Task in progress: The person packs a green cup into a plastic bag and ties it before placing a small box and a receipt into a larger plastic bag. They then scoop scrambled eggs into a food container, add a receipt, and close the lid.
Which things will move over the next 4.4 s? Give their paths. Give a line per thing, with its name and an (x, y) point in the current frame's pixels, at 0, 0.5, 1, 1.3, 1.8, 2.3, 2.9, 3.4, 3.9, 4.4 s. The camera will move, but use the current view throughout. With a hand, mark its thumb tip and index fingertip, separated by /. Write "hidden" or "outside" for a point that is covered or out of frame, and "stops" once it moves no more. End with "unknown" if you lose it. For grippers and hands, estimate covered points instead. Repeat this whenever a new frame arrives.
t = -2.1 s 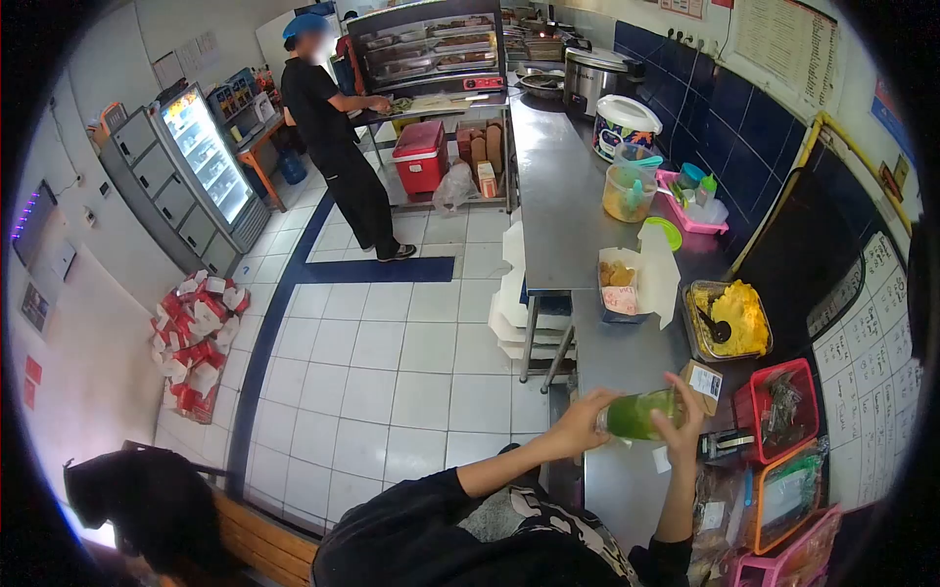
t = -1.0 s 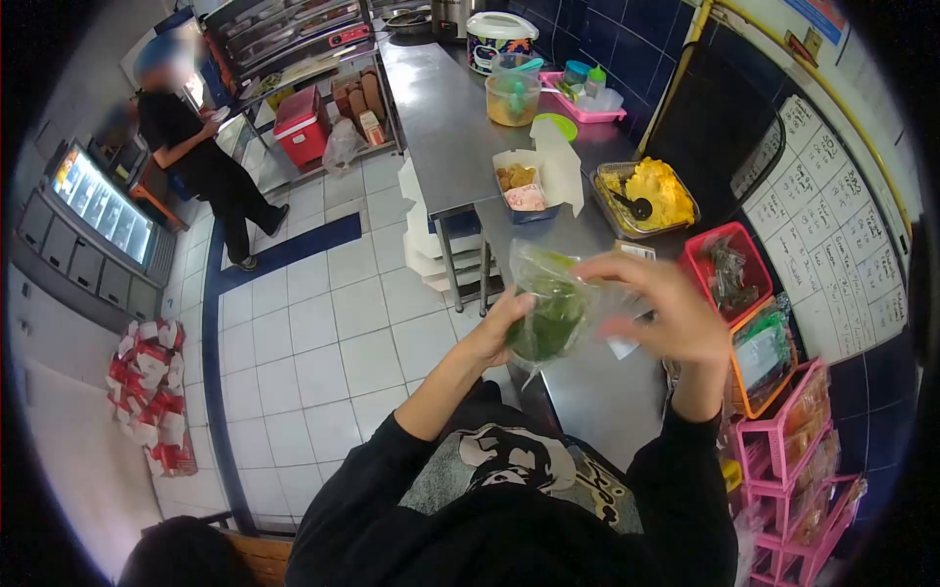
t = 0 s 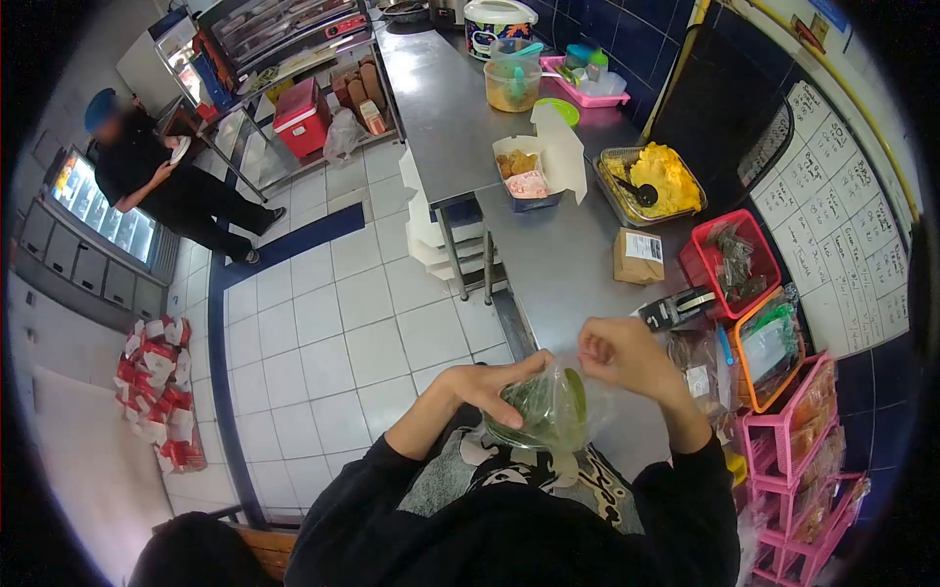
green drink cup in clear plastic wrap: (543, 409) (554, 389) (534, 391) (535, 394) (561, 408) (705, 330) (693, 341) (673, 345) (675, 306) (675, 277)
left hand: (518, 427)/(562, 362) (526, 413)/(557, 349) (488, 388)/(534, 356) (485, 390)/(533, 361) (494, 389)/(549, 372) (633, 324)/(651, 337) (651, 352)/(667, 353) (676, 362)/(678, 286) (612, 414)/(637, 398) (633, 246)/(636, 247)
right hand: (583, 363)/(580, 344) (596, 321)/(594, 308) (570, 355)/(569, 306) (621, 342)/(620, 334) (659, 446)/(636, 396) (738, 315)/(715, 267) (724, 293)/(720, 264) (715, 334)/(707, 302) (688, 492)/(706, 471) (596, 345)/(597, 322)

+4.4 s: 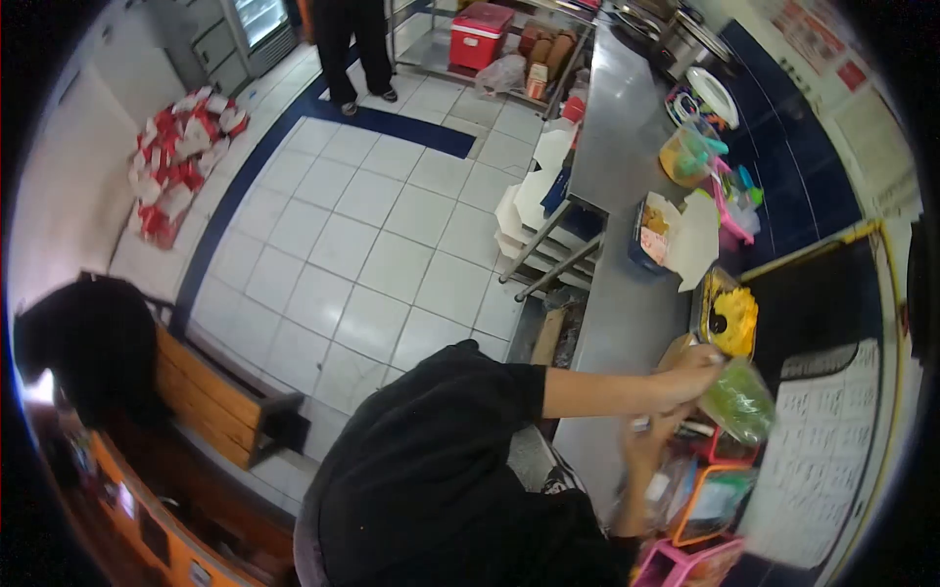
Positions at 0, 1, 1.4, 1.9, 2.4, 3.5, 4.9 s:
green drink cup in clear plastic wrap: (737, 401) (632, 434) (618, 460) (606, 475) (631, 465) (638, 474) (633, 466)
left hand: (729, 359)/(727, 361) (637, 445)/(641, 431) (635, 466)/(638, 457) (612, 487)/(625, 482) (646, 462)/(659, 458) (646, 470)/(654, 465) outside
right hand: (638, 406)/(656, 391) (651, 440)/(701, 452) (650, 451)/(648, 437) (623, 484)/(632, 478) (651, 467)/(651, 470) (633, 574)/(639, 574) outside

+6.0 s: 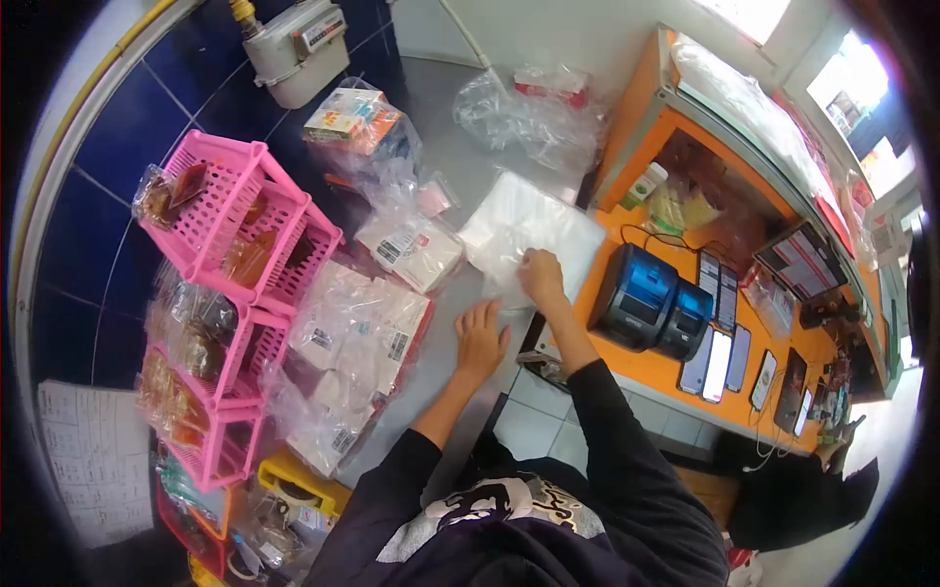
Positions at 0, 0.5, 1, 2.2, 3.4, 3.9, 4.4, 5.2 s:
large clear plastic bag: (517, 257) (519, 258) (508, 450) (549, 482) outside outside outside outside
left hand: (506, 327)/(496, 297) (504, 325)/(503, 317) (503, 360)/(508, 350) (541, 512)/(526, 498) outside outside outside outside
right hand: (517, 263)/(525, 260) (526, 256)/(529, 256) (634, 510)/(628, 504) (787, 267)/(765, 252) outside outside outside outside

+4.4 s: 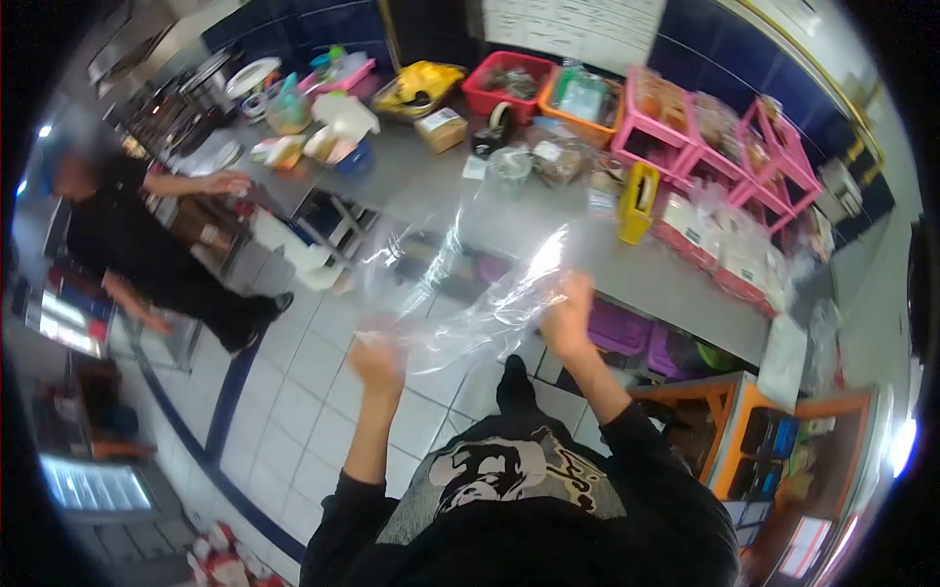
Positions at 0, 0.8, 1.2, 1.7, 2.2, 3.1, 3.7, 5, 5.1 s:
large clear plastic bag: (467, 286) (381, 226) (422, 134) (390, 156) (397, 157) (444, 72) stops
small brown box with white label: (441, 129) (441, 129) (435, 96) (414, 162) (405, 164) stops
green plastic packaging: (583, 97) (583, 97) (583, 97) (583, 97) (583, 97) (583, 97) (597, 101) (621, 56) (616, 65)
stack of small whitish plastic bags: hidden hidden hidden hidden hidden (579, 83) hidden (595, 55) (586, 63)
left hand: (391, 340)/(391, 339) (338, 263)/(337, 234) (383, 150)/(381, 132) (364, 167)/(363, 150) (374, 162)/(375, 149) (561, 91)/(559, 74) (572, 98)/(565, 77) (584, 89)/(570, 68) (577, 71)/(550, 46)
right hand: (540, 301)/(535, 282) (430, 148)/(449, 125) (429, 96)/(437, 70) (428, 167)/(395, 141) (422, 145)/(402, 115) (583, 106)/(584, 109) (597, 79)/(604, 68) (625, 35)/(629, 30) (618, 45)/(623, 40)

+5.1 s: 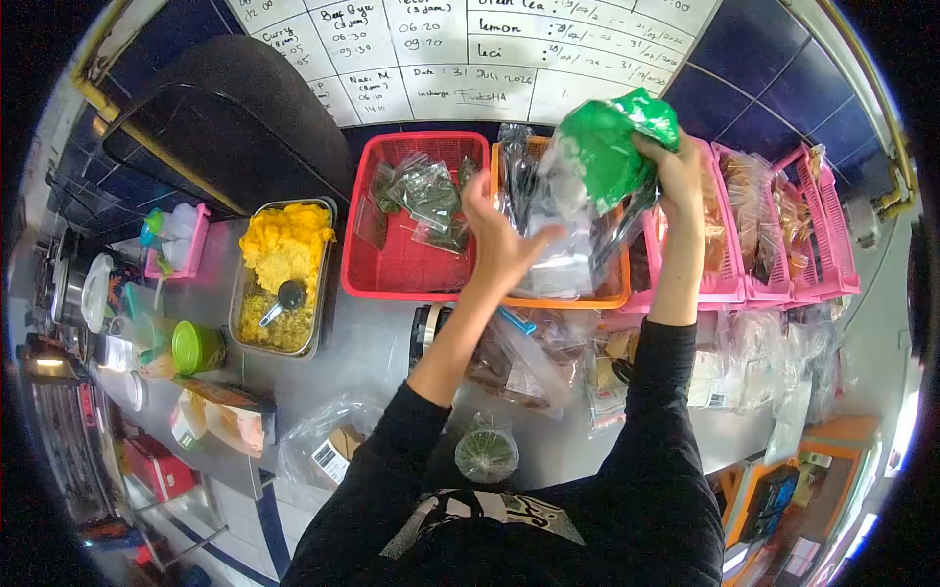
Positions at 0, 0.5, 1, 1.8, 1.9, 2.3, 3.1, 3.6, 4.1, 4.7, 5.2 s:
green plastic packaging: (611, 147) (592, 191) (751, 176) (793, 263) (754, 234) (563, 194) (480, 121) (515, 431) (650, 555) hidden hidden
stack of small whitish plastic bags: (566, 179) (589, 184) (608, 188) (572, 244) (567, 254) (571, 270) (563, 261) stops
wrapped black plastic cutlery: (627, 223) (601, 266) (690, 219) (717, 288) (699, 286) hidden hidden hidden hidden hidden hidden
left hand: (556, 219)/(484, 167) (563, 202)/(583, 157) (591, 207)/(580, 182) (563, 245)/(559, 242) (570, 261)/(557, 248) (574, 282)/(555, 285) (460, 121)/(454, 114) (529, 441)/(517, 408) (565, 276)/(571, 261) (544, 248)/(541, 240) (596, 285)/(567, 273)
right hand: (637, 134)/(641, 110) (609, 190)/(613, 171) (779, 201)/(793, 200) (798, 273)/(809, 272) (777, 247)/(786, 238) (599, 164)/(601, 143) (604, 155)/(605, 150) (522, 463)/(527, 392) (679, 551)/(665, 546) (666, 454)/(667, 456) (646, 457)/(648, 460)

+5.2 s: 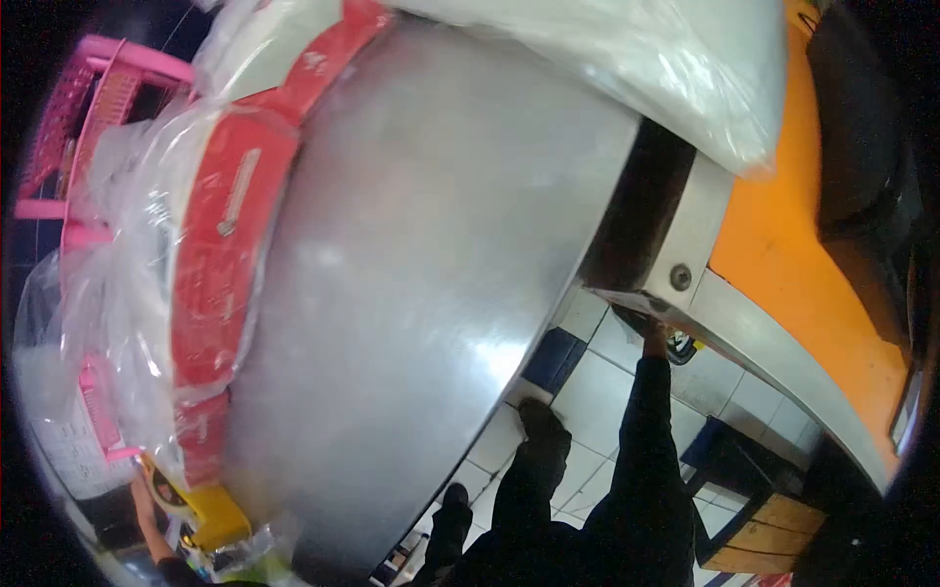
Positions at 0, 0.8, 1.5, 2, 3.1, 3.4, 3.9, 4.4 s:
stack of small whitish plastic bags: (149, 456) (149, 456) (146, 465) (143, 470) (140, 464) (130, 478) stops
small clear plastic bag: hidden hidden hidden (134, 458) (103, 454) (139, 398) (130, 399) (97, 424)
left hand: (141, 464)/(149, 464) (134, 479)/(136, 476) (136, 471)/(132, 461) (134, 462)/(129, 457) (147, 453)/(141, 445) (130, 458)/(137, 457) (133, 463)/(133, 457) (106, 428)/(101, 423)
right hand: (640, 316)/(653, 310) outside (130, 442)/(130, 440) (137, 457)/(133, 450) (70, 423)/(71, 421) (123, 385)/(127, 377) (117, 392)/(118, 378) (87, 421)/(88, 417)

